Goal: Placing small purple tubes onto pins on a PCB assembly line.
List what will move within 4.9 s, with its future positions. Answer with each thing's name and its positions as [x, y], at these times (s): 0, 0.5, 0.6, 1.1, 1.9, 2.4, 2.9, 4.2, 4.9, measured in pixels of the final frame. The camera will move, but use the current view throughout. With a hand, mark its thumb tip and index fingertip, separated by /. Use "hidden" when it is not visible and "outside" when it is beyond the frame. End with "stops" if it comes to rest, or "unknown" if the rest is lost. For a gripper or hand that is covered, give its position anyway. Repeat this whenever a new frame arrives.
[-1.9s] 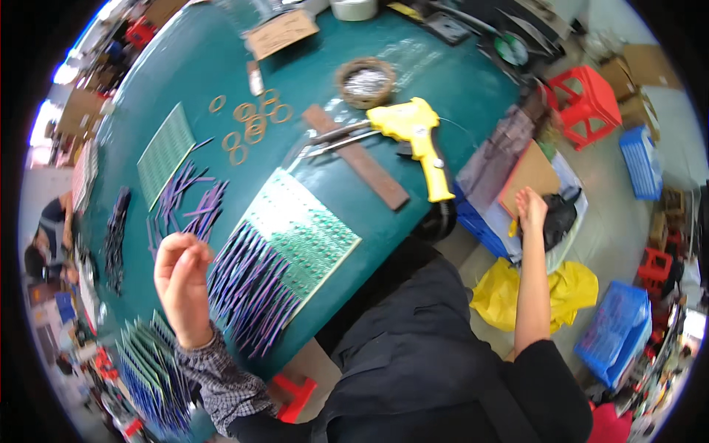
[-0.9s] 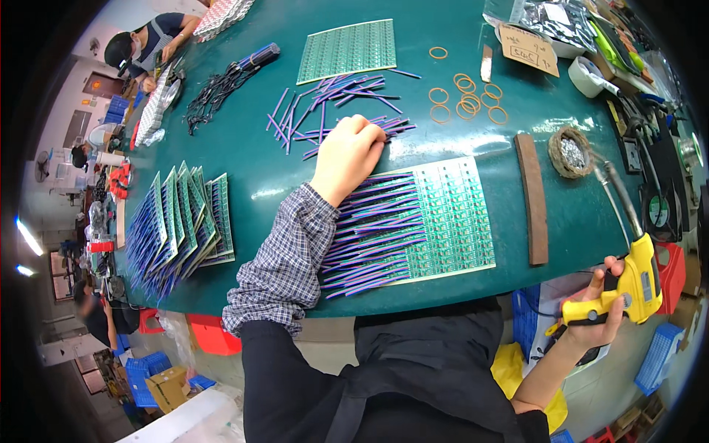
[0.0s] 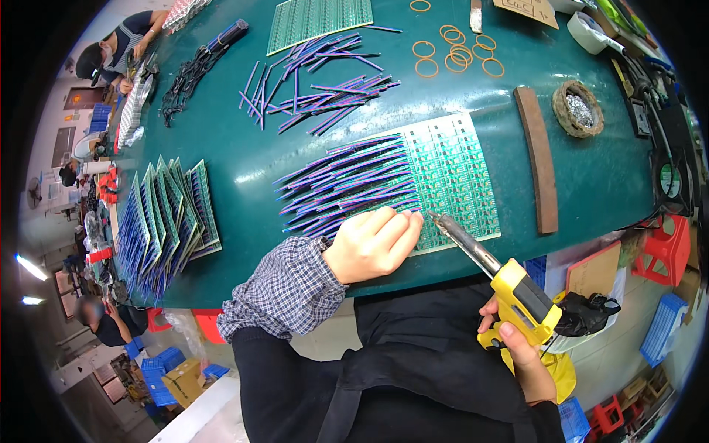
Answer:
yellow soldering gun: [517, 296] [512, 294] [512, 294] [510, 297] [510, 302] [504, 305] [510, 303] [510, 303] [526, 302]

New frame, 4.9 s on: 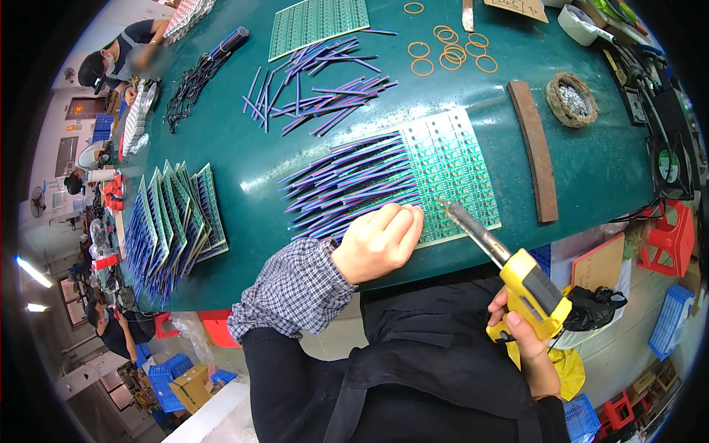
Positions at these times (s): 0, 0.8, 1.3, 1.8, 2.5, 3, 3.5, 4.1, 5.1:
yellow soldering gun: [528, 286] [539, 198] [543, 210] [546, 232] [551, 233] [549, 248] [521, 275] [516, 276] [522, 278]
purple and blue wire: hidden hidden hidden hidden [323, 88] [358, 128] [401, 202] stops
right hand: [509, 312]/[503, 281] [531, 231]/[517, 188] [533, 241]/[520, 195] [533, 267]/[521, 222] [538, 265]/[530, 222] [534, 280]/[524, 236] [506, 305]/[500, 270] [501, 304]/[497, 273] [500, 305]/[503, 259]

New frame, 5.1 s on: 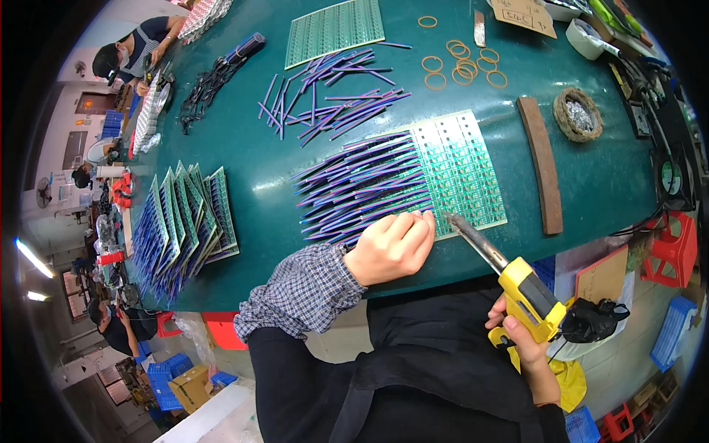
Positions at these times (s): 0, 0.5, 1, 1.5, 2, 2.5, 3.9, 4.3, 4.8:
yellow soldering gun: [525, 292] [552, 232] [551, 228] [552, 229] [551, 232] [545, 284] [516, 303] stops
purple and blue wire: hidden hidden hidden [352, 103] [395, 186] [411, 217] [416, 227] stops
left hand: [417, 225]/[425, 216] [421, 237]/[429, 224] [371, 119]/[372, 114] [351, 108]/[353, 93] [406, 190]/[412, 179] [413, 235]/[423, 225] [418, 238]/[431, 227] stops
right hand: [503, 318]/[508, 274] [543, 258]/[528, 229] [541, 252]/[529, 223] [542, 253]/[533, 211] [541, 260]/[532, 222] [530, 311]/[540, 247] [501, 324]/[512, 272] stops

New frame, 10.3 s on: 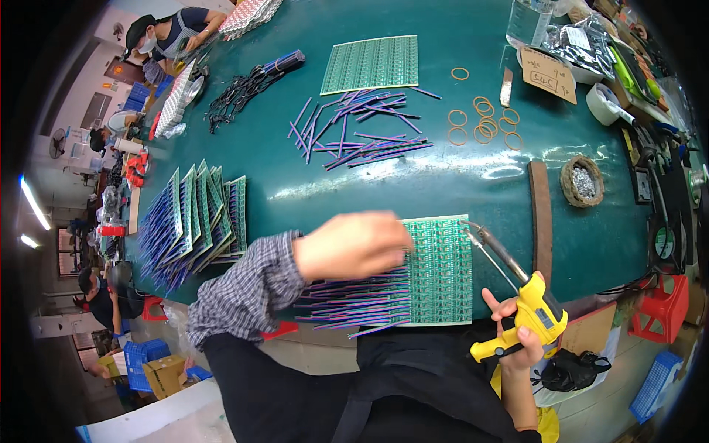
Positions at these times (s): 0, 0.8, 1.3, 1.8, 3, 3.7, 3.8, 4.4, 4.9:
yellow soldering gun: [536, 305] [532, 299] [506, 304] [494, 299] [491, 305] [535, 295] [537, 286] [533, 245] [535, 294]
left hand: [394, 259]/[409, 242] [394, 153]/[394, 149] [409, 229]/[422, 219] [408, 232]/[420, 223] [410, 236]/[421, 225] [423, 235]/[418, 230] [422, 214]/[416, 209] [411, 152]/[410, 145] [411, 183]/[416, 162]
right hand: [523, 331]/[530, 272] [515, 325]/[520, 275] [486, 324]/[506, 274] [473, 319]/[493, 272] [471, 326]/[492, 279] [516, 314]/[516, 293] [520, 309]/[518, 291] [520, 305]/[522, 282] [516, 313]/[519, 283]

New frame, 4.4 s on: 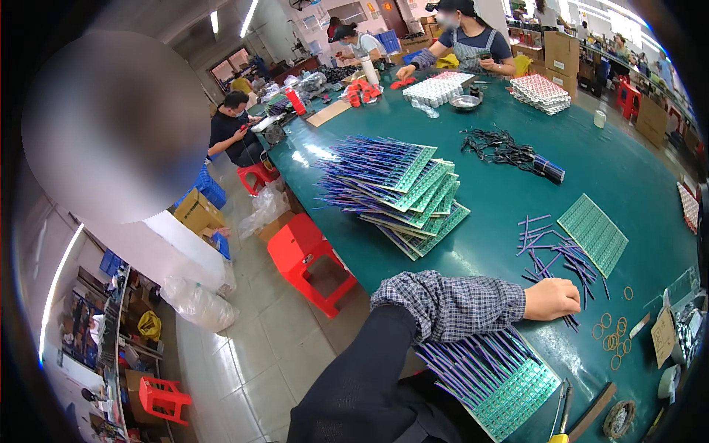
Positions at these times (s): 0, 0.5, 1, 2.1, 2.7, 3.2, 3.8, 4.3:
yellow soldering gun: [561, 434] outside outside outside outside outside stops
purple and blue wire: hidden [564, 322] [534, 349] [532, 356] [531, 357] [532, 356] stops
left hand: [571, 315]/[574, 311] [558, 334]/[570, 324] [536, 358]/[545, 354] [518, 365]/[534, 365] [518, 365]/[533, 366] [518, 365]/[533, 366] [563, 323]/[568, 318] [565, 316]/[572, 312]
right hand: outside outside outside outside/[530, 432] outside/[528, 433] outside/[530, 439] outside outside

